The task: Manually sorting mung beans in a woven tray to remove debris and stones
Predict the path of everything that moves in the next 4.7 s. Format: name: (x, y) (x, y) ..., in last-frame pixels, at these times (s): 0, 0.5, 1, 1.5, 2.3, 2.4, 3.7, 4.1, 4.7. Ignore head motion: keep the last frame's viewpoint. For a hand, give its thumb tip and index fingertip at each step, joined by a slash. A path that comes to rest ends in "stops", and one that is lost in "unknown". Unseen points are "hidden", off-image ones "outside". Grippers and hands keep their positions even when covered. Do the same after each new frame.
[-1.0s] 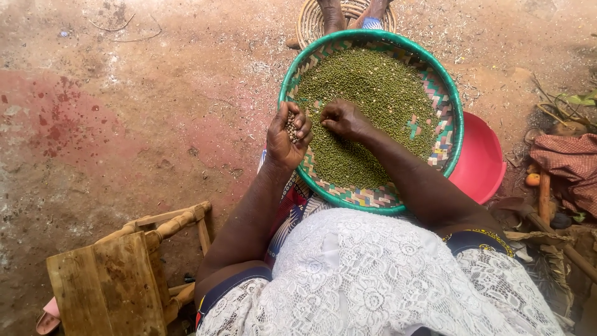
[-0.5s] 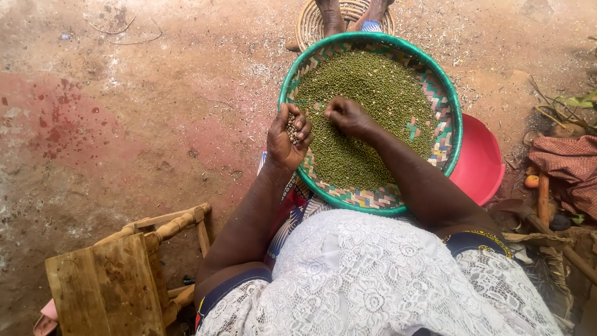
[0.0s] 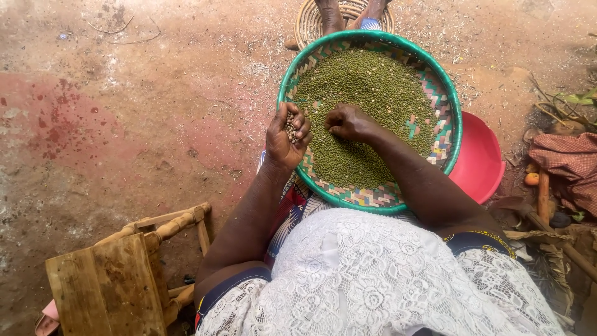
right hand: (330, 135)/(328, 132) (332, 136)/(331, 133) (329, 137)/(333, 134) (327, 134)/(329, 131) (335, 121)/(332, 117) (333, 123)/(332, 119) (326, 129)/(328, 127) (329, 122)/(331, 122) (318, 114)/(316, 111)

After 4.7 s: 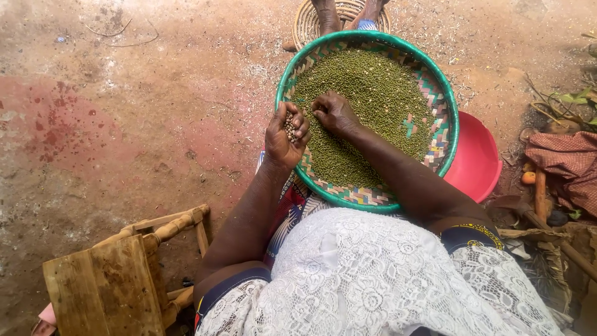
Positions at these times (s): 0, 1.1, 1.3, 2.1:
handful of pale seeds and debris: (290, 128) (304, 135) stops
left hand: (278, 104)/(291, 110) (294, 112)/(307, 119) (287, 110)/(301, 118) (285, 111)/(308, 100)
right hand: (316, 114)/(314, 111) (324, 96)/(322, 93) (326, 100)/(322, 94) (340, 94)/(342, 92)

